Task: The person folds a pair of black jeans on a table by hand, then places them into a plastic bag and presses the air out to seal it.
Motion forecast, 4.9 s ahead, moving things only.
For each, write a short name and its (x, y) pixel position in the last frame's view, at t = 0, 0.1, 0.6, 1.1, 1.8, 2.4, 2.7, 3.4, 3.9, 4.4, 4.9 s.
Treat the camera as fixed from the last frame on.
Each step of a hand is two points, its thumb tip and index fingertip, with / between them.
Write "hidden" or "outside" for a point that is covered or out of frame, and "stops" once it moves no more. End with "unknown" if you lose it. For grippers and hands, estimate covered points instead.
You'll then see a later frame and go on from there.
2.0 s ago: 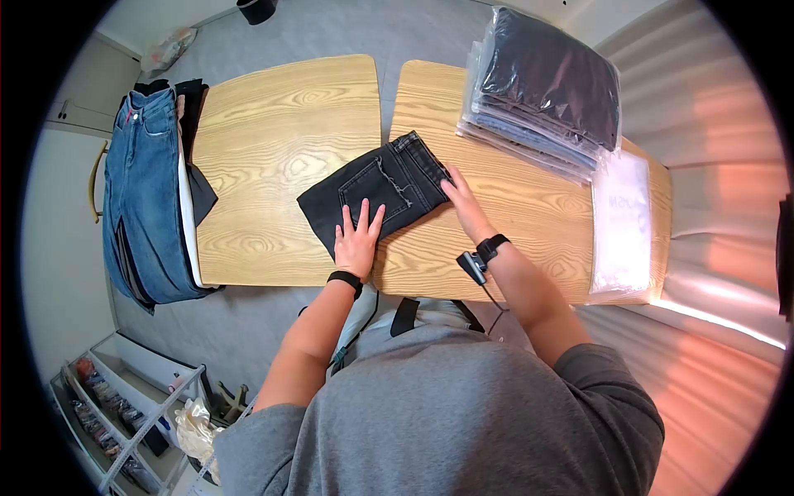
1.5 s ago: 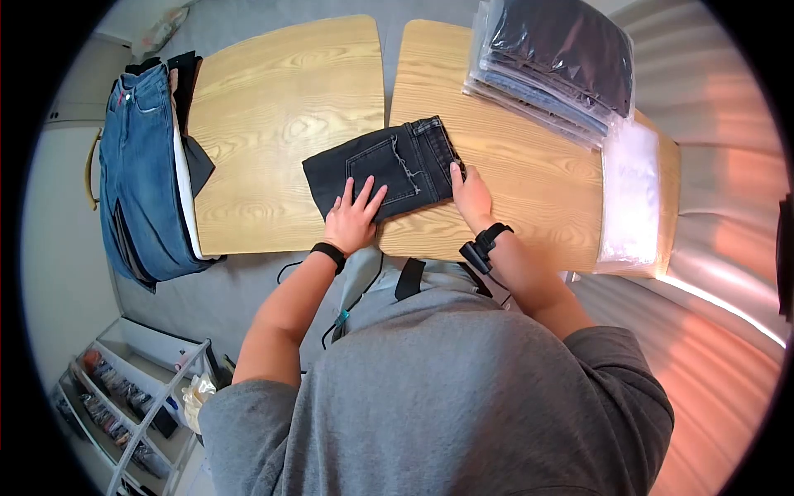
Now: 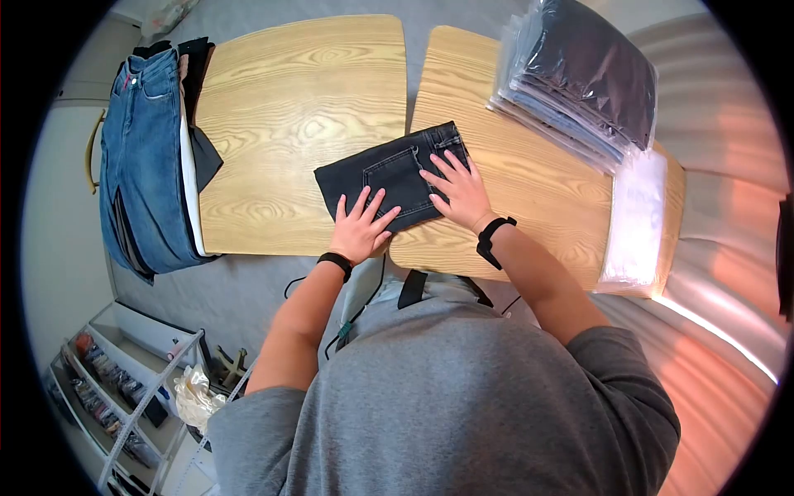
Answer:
folded black jeans: (395, 177) (394, 177) (399, 178) (399, 178) (399, 178) (399, 178) (399, 178) (402, 185) (417, 198) (469, 213) (375, 205)
clear plastic bag: hidden hidden hidden (639, 214) (644, 212) (499, 159) (360, 167) (324, 163) (295, 155) (283, 148) (283, 148)
left hand: (388, 231)/(398, 205) (388, 230)/(398, 205) (388, 232)/(391, 199) (379, 230)/(372, 202) (418, 212)/(417, 184) (415, 232)/(433, 194) (274, 187)/(273, 160) (237, 149)/(243, 143) (219, 170)/(204, 165) (408, 215)/(393, 201) (318, 238)/(305, 225)
right hand: (432, 193)/(424, 170) (433, 192)/(423, 170) (553, 177)/(553, 174) (611, 228)/(611, 228) (649, 228)/(646, 223) (404, 217)/(403, 202) (276, 218)/(274, 207) (443, 163)/(466, 159) (469, 193)/(472, 198) (517, 231)/(514, 232) (429, 210)/(429, 197)

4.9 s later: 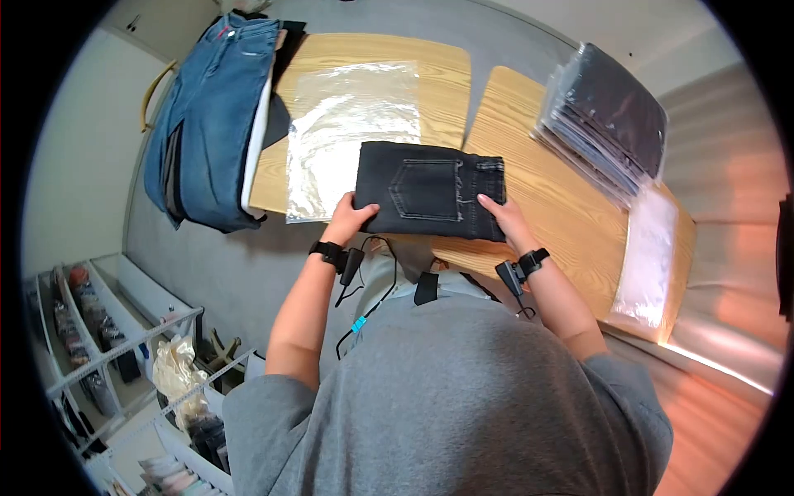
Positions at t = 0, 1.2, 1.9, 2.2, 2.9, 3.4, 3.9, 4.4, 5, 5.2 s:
folded black jeans: (429, 191) (355, 192) (380, 180) (378, 173) (378, 180) (371, 177) (374, 175) (374, 173) (420, 189) (466, 230)
clear plastic bag: (352, 134) (352, 134) (352, 134) (352, 134) (352, 134) (352, 134) (352, 134) (352, 134) (353, 145) (362, 147)
left hand: (376, 203)/(363, 194) (307, 201)/(304, 198) (381, 214)/(369, 172) (386, 202)/(367, 166) (376, 203)/(359, 168) (372, 201)/(354, 166) (378, 216)/(384, 170) (381, 215)/(378, 154) (315, 214)/(312, 202) (314, 227)/(315, 215)
right hand: (480, 193)/(479, 188) (355, 206)/(354, 188) (373, 208)/(371, 185) (373, 209)/(370, 183) (397, 203)/(418, 164) (391, 196)/(386, 175) (381, 184)/(398, 180) (373, 195)/(392, 184) (424, 214)/(430, 196) (471, 260)/(482, 236)

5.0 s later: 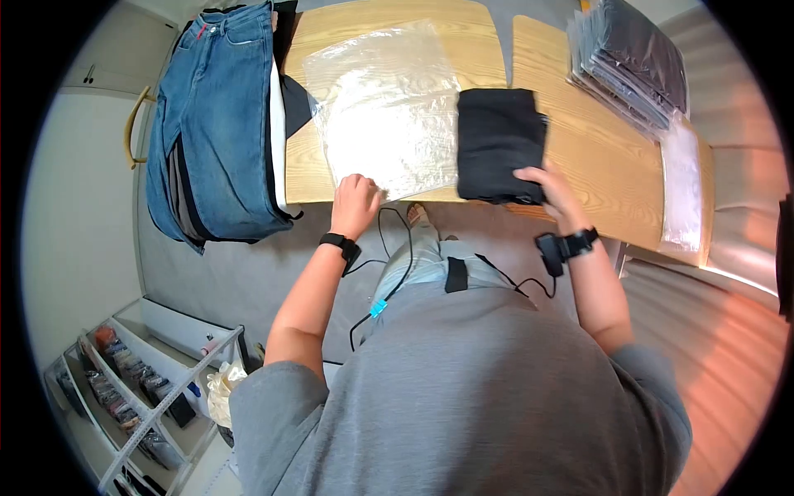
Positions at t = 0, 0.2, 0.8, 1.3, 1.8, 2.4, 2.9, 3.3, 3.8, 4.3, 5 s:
folded black jeans: (500, 145) (557, 182) (566, 237) (538, 200) (532, 204) (464, 185) (462, 186) (452, 145) (414, 113) (395, 135) (399, 137)
clear plastic bag: (386, 114) (393, 116) (395, 113) (393, 115) (395, 114) (393, 103) (409, 99) (420, 103) (403, 101) (382, 109) (395, 118)
left hand: (377, 193)/(371, 181) (374, 208)/(373, 195) (374, 205)/(375, 194) (373, 203)/(371, 191) (374, 189)/(378, 184) (380, 176)/(404, 153) (407, 179)/(431, 131) (447, 202)/(491, 171) (398, 196)/(422, 169) (391, 202)/(414, 178) (405, 217)/(412, 193)
right hand: (518, 169)/(513, 151) (571, 209)/(569, 184) (573, 260)/(574, 234) (551, 225)/(554, 202) (545, 227)/(547, 208) (483, 219)/(498, 182) (471, 201)/(471, 186) (468, 172)/(475, 159) (416, 139)/(435, 123) (448, 127)/(442, 113) (414, 170)/(396, 151)

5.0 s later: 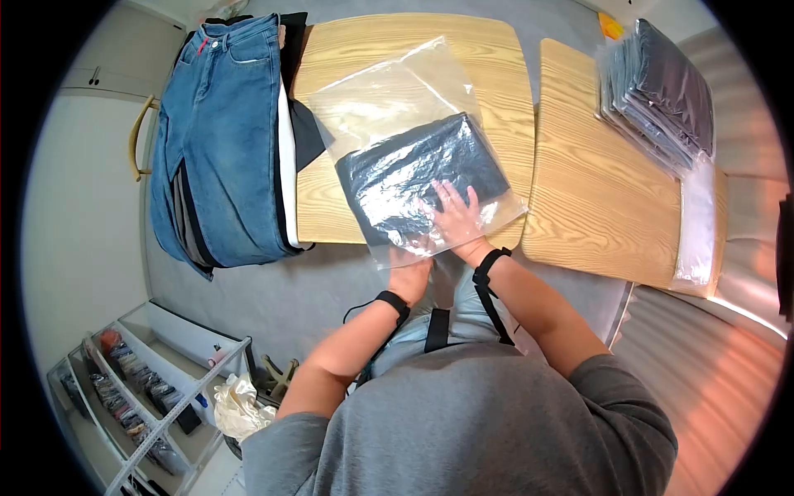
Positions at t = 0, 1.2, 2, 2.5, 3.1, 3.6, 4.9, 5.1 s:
folded black jeans: (419, 180) (376, 87) (380, 89) (377, 87) (369, 96) (371, 101) (465, 143) (464, 144)
clear plastic bag: (413, 151) (407, 136) (402, 134) (406, 137) (395, 153) (387, 149) (459, 191) (457, 196)
left hand: (422, 264)/(430, 239) (426, 262)/(431, 237) (388, 256)/(379, 263) (394, 255)/(388, 261) (365, 271)/(357, 277) (324, 156)/(329, 163) (382, 240)/(383, 240) (383, 248)/(382, 255)
right hand: (434, 216)/(415, 196) (385, 130)/(362, 109) (354, 136)/(337, 117) (424, 92)/(429, 99) (428, 215)/(423, 194) (458, 101)/(473, 102) (516, 278)/(513, 271) (519, 275)/(516, 276)

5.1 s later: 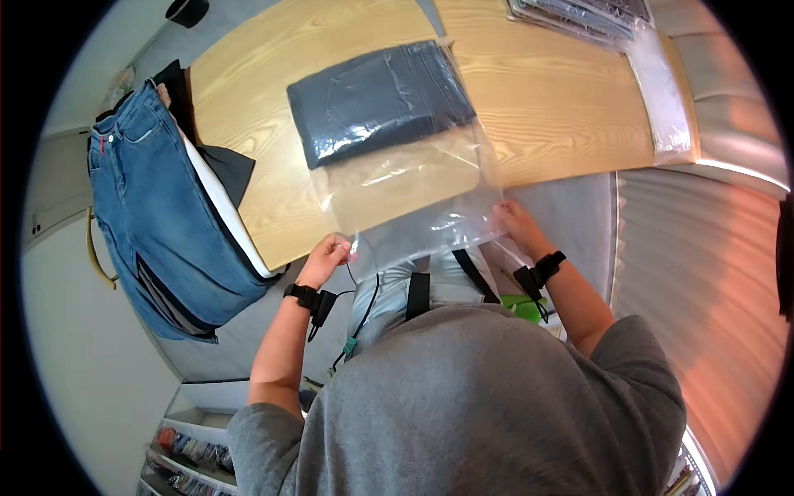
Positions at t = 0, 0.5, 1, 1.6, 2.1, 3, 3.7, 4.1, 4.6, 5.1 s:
folded black jeans: (381, 103) (383, 106) (381, 110) (381, 110) (381, 110) (384, 120) (390, 132) stops
clear plastic bag: (397, 157) (405, 171) (400, 174) (390, 152) (393, 153) (390, 121) (395, 129) stops
left hand: (348, 241)/(350, 247) (349, 262)/(354, 273) (327, 272)/(339, 272) (318, 214)/(339, 192) (320, 193)/(333, 183) (289, 141)/(301, 157) (302, 177)/(312, 192) (305, 179)/(313, 190) (383, 161)/(373, 119) (385, 161)/(376, 121)
right hand: (495, 209)/(492, 210) (508, 234)/(501, 240) (505, 198)/(517, 165) (478, 162)/(455, 154) (481, 147)/(472, 146) (491, 93)/(476, 105) (497, 132)/(494, 139) (403, 149)/(403, 124) (401, 144)/(389, 116) (403, 143)/(389, 117)

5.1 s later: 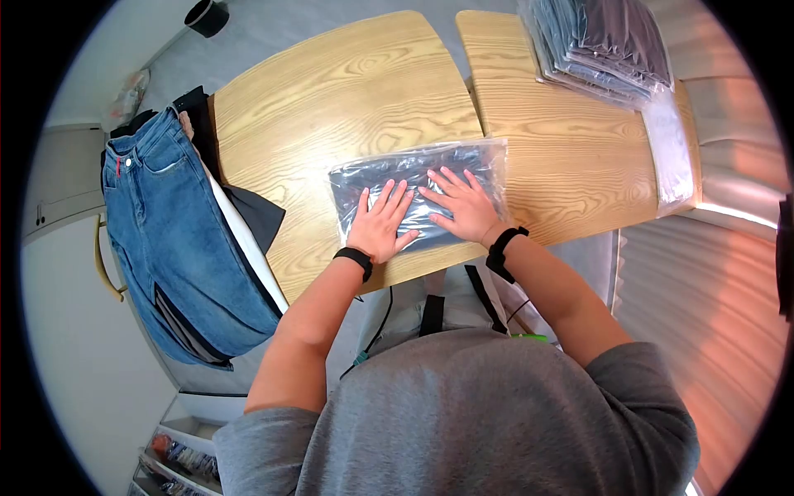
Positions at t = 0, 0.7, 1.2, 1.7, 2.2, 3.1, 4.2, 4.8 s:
folded black jeans: (414, 198) (414, 198) (414, 198) (414, 198) (414, 198) (414, 198) (406, 179) (410, 199)
clear plastic bag: (419, 196) (419, 196) (419, 196) (419, 196) (419, 196) (419, 196) (407, 176) (411, 198)
left hand: (416, 228)/(409, 189) (400, 229)/(404, 191) (401, 227)/(405, 189) (447, 219)/(447, 182) (443, 220)/(443, 183) (381, 261)/(378, 232) (351, 222)/(318, 167) (339, 213)/(333, 217)
right hand: (434, 213)/(422, 187) (422, 212)/(413, 188) (424, 215)/(415, 190) (457, 204)/(453, 180) (458, 203)/(449, 179) (478, 241)/(473, 213) (476, 177)/(479, 142) (475, 171)/(474, 173)

